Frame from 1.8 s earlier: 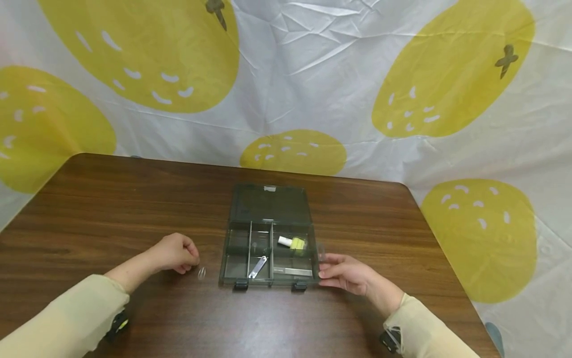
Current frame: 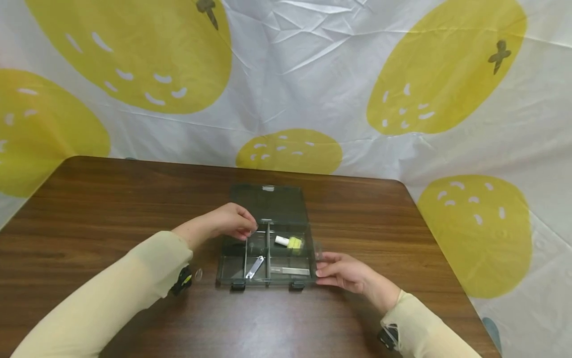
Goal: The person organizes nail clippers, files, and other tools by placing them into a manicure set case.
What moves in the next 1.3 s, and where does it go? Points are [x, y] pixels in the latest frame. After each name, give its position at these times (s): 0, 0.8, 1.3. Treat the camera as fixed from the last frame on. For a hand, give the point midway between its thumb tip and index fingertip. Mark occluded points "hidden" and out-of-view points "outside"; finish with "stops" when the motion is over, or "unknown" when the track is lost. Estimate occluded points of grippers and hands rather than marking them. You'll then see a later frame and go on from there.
left hand: [261, 226] [247, 224] [217, 243]

